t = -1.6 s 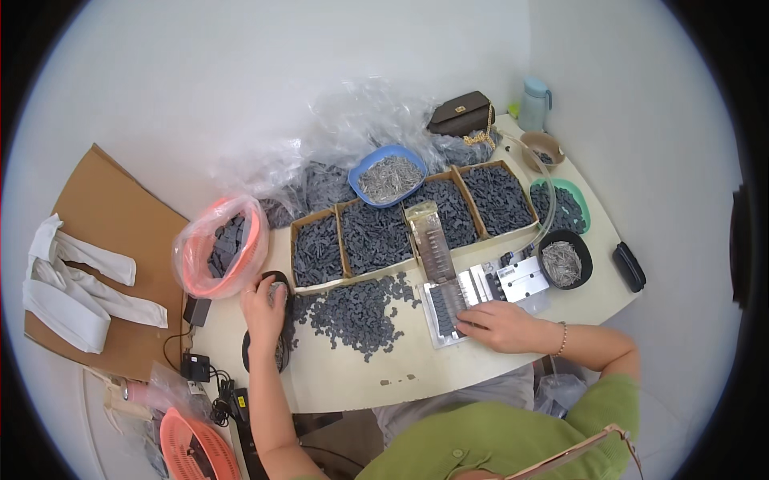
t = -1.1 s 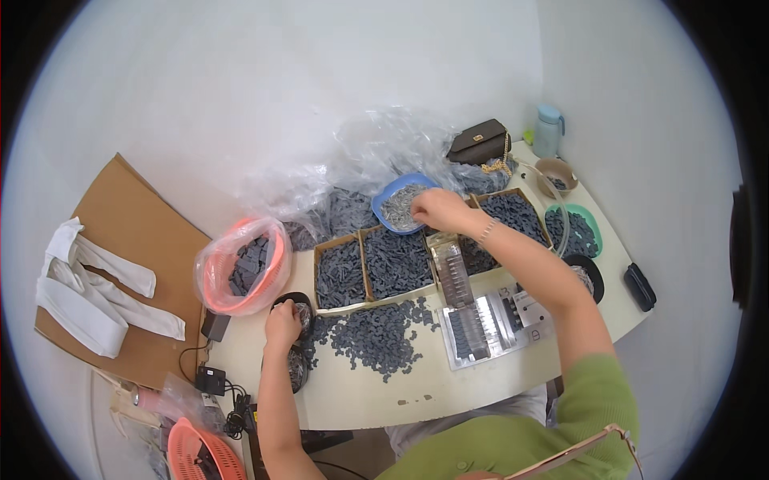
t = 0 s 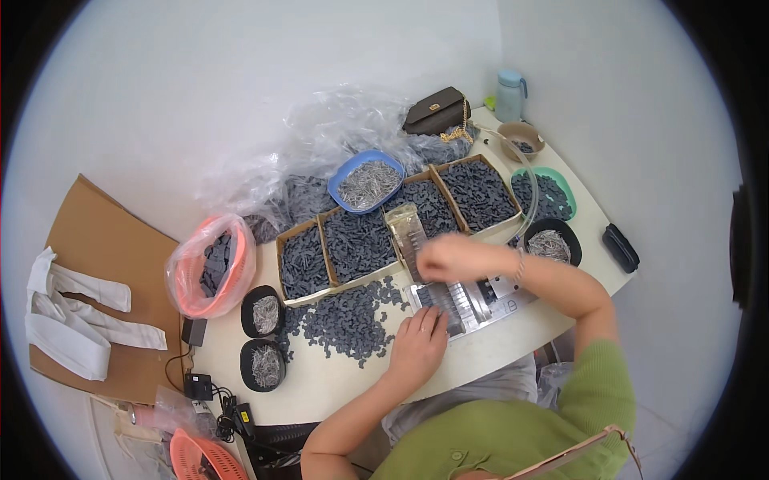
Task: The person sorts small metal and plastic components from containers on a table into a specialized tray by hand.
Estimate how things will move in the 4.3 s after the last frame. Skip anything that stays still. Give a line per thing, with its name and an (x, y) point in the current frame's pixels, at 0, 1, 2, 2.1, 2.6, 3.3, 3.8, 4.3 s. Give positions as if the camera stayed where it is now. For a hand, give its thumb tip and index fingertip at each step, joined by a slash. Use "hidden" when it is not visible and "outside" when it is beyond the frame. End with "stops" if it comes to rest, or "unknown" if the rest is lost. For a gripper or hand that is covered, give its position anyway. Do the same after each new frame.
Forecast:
left hand: (443, 334)/(443, 315) (446, 321)/(432, 286) (459, 327)/(435, 295) (460, 331)/(436, 298) (443, 346)/(427, 310) (432, 314)/(433, 287) (436, 323)/(432, 295) (436, 322)/(434, 296)
right hand: (423, 271)/(423, 268) (442, 258)/(430, 252) (378, 185)/(379, 184) (383, 185)/(384, 184) (443, 309)/(442, 302) (463, 319)/(451, 303) (458, 299)/(444, 284) (460, 297)/(448, 287)

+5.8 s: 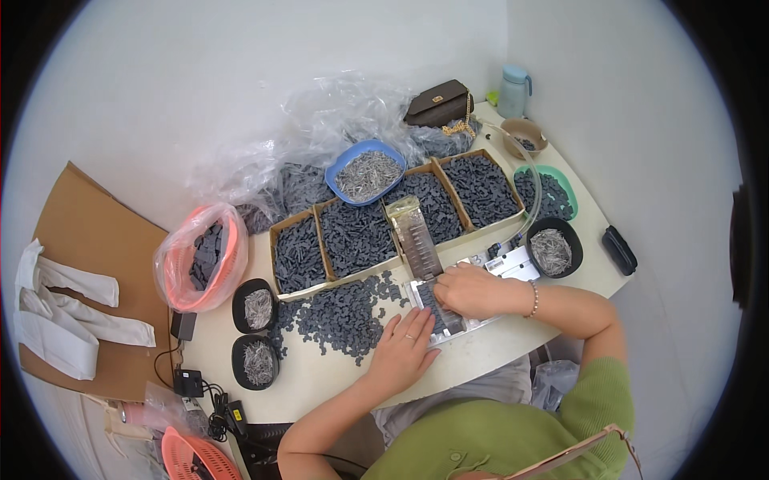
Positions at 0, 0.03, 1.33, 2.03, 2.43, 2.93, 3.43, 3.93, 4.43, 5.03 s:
hinged metal jig lid: (415, 238) (415, 238) (441, 304) (416, 238) stops
assembled strip of grey plastic links: (429, 304) (429, 304) hidden (432, 303) (371, 265) hidden hidden hidden hidden hidden
left hand: (435, 350)/(432, 318) (436, 351)/(431, 317) (401, 342)/(402, 323) (433, 335)/(432, 327) (342, 254)/(339, 253) (287, 243)/(286, 241) (362, 272)/(361, 269) (434, 351)/(442, 333) (362, 253)/(360, 246) (357, 242)/(359, 233)
right hand: (444, 307)/(447, 298) (444, 305)/(447, 297) (457, 371)/(447, 355) (430, 210)/(421, 194) (475, 211)/(467, 200) (478, 200)/(475, 196) (457, 285)/(446, 273) (446, 314)/(438, 310) (450, 344)/(436, 325) (443, 209)/(441, 209)

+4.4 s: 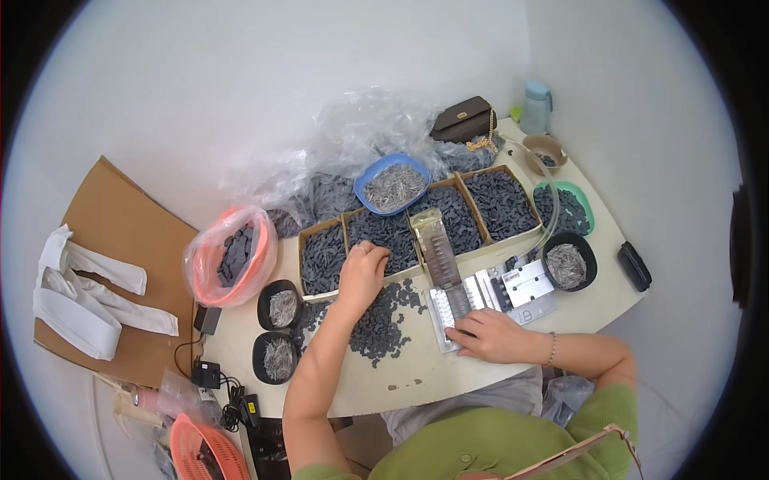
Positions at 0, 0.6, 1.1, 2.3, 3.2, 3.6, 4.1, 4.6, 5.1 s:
left hand: (386, 261)/(385, 255) (382, 250)/(384, 242) (451, 350)/(457, 333) (443, 345)/(447, 331) (441, 319)/(449, 307) (446, 340)/(450, 316) (412, 320)/(410, 316) (434, 300)/(439, 293) (422, 298)/(427, 292)
right hand: (464, 352)/(452, 333) (465, 223)/(463, 222) (460, 305)/(454, 298) (419, 303)/(414, 299) (465, 332)/(454, 323) (425, 309)/(420, 301) (447, 303)/(445, 300) (455, 327)/(448, 314) (445, 315)/(443, 309)

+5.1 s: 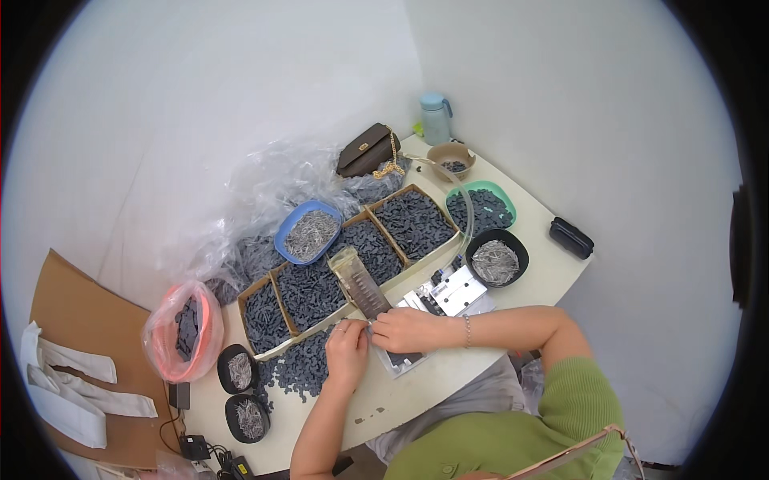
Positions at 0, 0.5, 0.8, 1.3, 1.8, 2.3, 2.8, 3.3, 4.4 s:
left hand: (363, 332)/(365, 325) (379, 343)/(383, 329) (387, 352)/(388, 331) (381, 359)/(385, 336) (253, 409)/(242, 396) (236, 411)/(231, 412) (409, 354)/(405, 351) (366, 369)/(359, 354) (250, 370)/(247, 367)
right hand: (389, 342)/(385, 337) (442, 282)/(433, 276) (506, 225)/(502, 218) (414, 285)/(408, 281) (402, 330)/(389, 322) (501, 267)/(501, 260) (509, 257)/(513, 252) (422, 346)/(413, 342) (315, 252)/(311, 250)

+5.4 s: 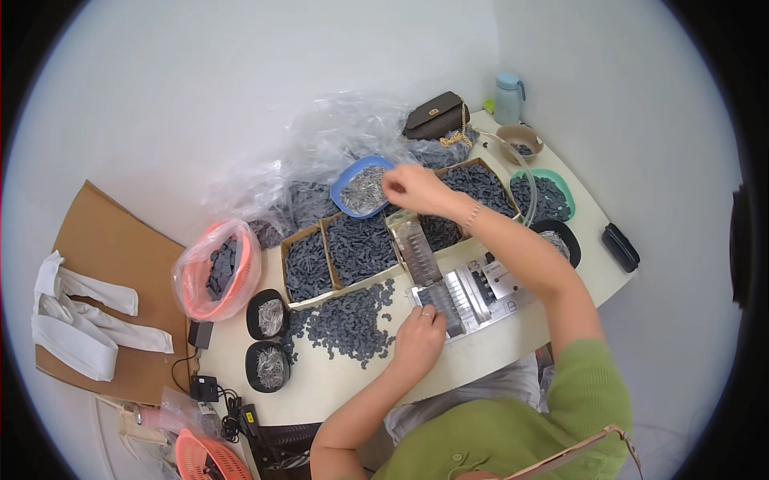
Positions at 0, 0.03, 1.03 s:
left hand: (439, 324)/(441, 318) (439, 325)/(440, 318) (432, 315)/(429, 295)
right hand: (389, 191)/(390, 191) (393, 204)/(394, 204) (454, 308)/(445, 292)

